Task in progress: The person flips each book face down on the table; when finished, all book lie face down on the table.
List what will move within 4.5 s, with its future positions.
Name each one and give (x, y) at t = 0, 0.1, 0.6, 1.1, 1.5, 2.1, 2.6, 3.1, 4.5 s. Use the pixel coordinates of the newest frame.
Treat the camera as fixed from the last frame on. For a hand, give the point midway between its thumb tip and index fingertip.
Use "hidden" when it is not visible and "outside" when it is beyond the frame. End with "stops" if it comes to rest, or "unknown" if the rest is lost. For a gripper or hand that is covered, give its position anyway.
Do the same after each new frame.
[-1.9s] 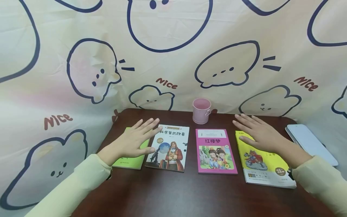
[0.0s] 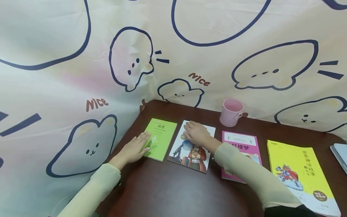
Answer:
green book: (158, 139) (158, 139) (158, 139) (158, 139) (158, 139) (158, 139) (156, 139) (155, 138) (150, 130)
left hand: (146, 141) (145, 142) (143, 146) (141, 146) (140, 150) (138, 151) (138, 150) (138, 151) (131, 133)
right hand: (181, 129) (180, 128) (177, 125) (177, 125) (174, 124) (169, 127) (170, 126) (168, 126) (165, 123)

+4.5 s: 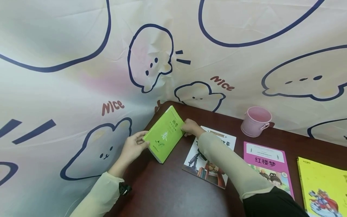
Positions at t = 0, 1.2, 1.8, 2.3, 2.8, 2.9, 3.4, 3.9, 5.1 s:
green book: (165, 134) (180, 138) (173, 141) (170, 144) stops
left hand: (146, 138) (166, 154) (173, 157) (176, 162) (177, 166) (176, 166) (175, 166) (176, 166) (189, 173)
right hand: (181, 127) (180, 125) (175, 126) (172, 125) (174, 129) (174, 130) (171, 131) (179, 133) (224, 138)

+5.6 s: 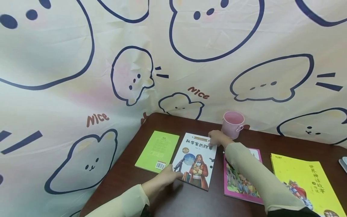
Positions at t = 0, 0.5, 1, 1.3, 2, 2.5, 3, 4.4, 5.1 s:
white illustrated book: (195, 160) (196, 160) (196, 161) (196, 161) (193, 160) (190, 158) (188, 155) (185, 149) (192, 149)
left hand: (176, 172) (175, 171) (175, 173) (174, 172) (170, 167) (167, 163) (166, 160) (172, 155) (185, 163)
right hand: (206, 142) (207, 142) (206, 141) (205, 140) (205, 142) (203, 139) (201, 139) (195, 131) (194, 131)

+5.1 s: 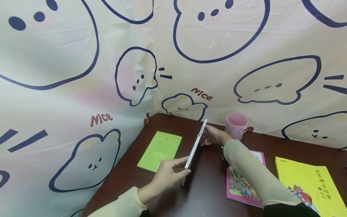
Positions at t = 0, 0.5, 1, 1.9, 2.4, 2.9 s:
white illustrated book: (194, 151) (199, 154) (202, 159) (197, 161) (196, 163) (196, 164)
left hand: (187, 164) (195, 174) (199, 180) (204, 189) (204, 189) (205, 192)
right hand: (196, 132) (241, 133) (202, 138) (198, 141) stops

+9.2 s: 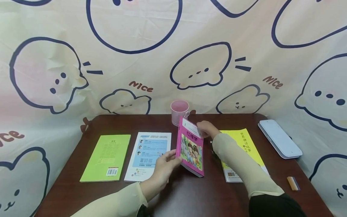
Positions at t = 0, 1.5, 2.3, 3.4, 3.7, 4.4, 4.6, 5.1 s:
pink book: (190, 146) (195, 141) (199, 142) (193, 156) stops
left hand: (177, 153) (193, 157) (204, 161) (203, 175) (191, 176) (192, 176) (192, 176) (196, 175)

